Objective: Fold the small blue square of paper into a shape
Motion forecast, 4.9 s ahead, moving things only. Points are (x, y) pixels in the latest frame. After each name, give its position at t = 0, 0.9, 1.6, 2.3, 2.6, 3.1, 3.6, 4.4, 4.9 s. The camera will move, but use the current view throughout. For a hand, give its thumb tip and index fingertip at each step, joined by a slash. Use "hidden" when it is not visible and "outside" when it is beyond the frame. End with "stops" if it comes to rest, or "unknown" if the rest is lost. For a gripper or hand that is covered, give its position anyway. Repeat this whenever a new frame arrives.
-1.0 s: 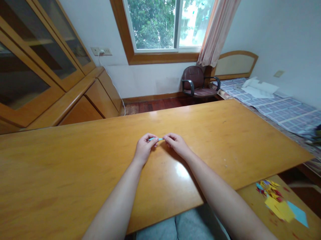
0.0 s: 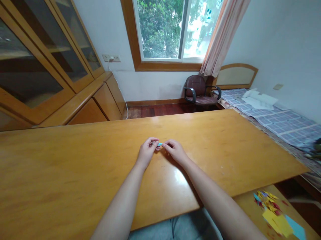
small folded blue paper: (160, 145) (162, 146) (158, 150) (158, 153) (158, 153) (158, 153) (158, 153) (160, 156) (159, 157)
left hand: (159, 142)/(158, 141) (157, 141)/(157, 140) (158, 153)/(158, 153) (157, 153)/(157, 148) (157, 154)/(156, 149) (157, 153)/(156, 150) (156, 152)/(156, 150) (161, 155)/(159, 154) (160, 154)/(158, 160)
right hand: (163, 145)/(163, 148) (166, 150)/(164, 153) (163, 155)/(162, 157) (163, 156)/(162, 162) stops

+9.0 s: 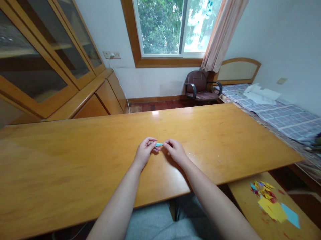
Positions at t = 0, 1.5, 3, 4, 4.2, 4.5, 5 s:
left hand: (157, 143)/(156, 142) (156, 140)/(156, 142) (161, 146)/(159, 143) (161, 147)/(160, 146) stops

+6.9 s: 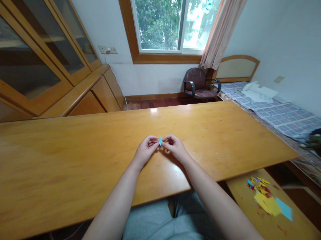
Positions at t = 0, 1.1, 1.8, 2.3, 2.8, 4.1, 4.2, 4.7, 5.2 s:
small folded blue paper: (160, 142) (160, 141) (160, 141) (160, 141) (160, 142) (159, 129) stops
left hand: (160, 144)/(157, 141) (159, 143)/(157, 138) (160, 143)/(161, 144) (159, 143)/(159, 146) (160, 144)/(159, 147) (159, 129)/(159, 131) (159, 128)/(159, 130) stops
right hand: (162, 144)/(163, 142) (161, 143)/(162, 144) (162, 142)/(162, 143) (161, 142)/(161, 144) (161, 143)/(162, 145) (160, 129)/(160, 131) (160, 127)/(159, 130) stops

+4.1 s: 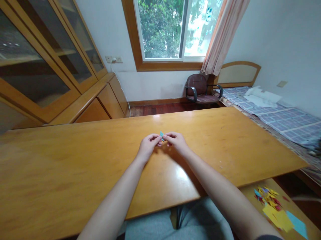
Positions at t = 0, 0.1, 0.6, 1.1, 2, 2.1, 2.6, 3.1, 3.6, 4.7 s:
left hand: (162, 137)/(162, 138) (162, 135)/(161, 137) (161, 135)/(161, 136) (160, 136)/(161, 135) (160, 136)/(161, 137) (160, 136)/(161, 137) (161, 137)/(161, 137) (161, 137)/(160, 137) (161, 137)/(160, 137) (160, 136)/(157, 134)

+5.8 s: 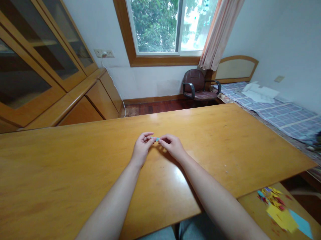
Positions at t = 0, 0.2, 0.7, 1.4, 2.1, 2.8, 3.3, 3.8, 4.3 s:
left hand: (155, 139)/(153, 134) (157, 139)/(155, 136) (158, 139)/(156, 137) (157, 139)/(157, 139) (158, 140)/(157, 140) (158, 139)/(157, 139) (159, 140)/(158, 140) (161, 141)/(161, 142) (159, 143)/(159, 146)

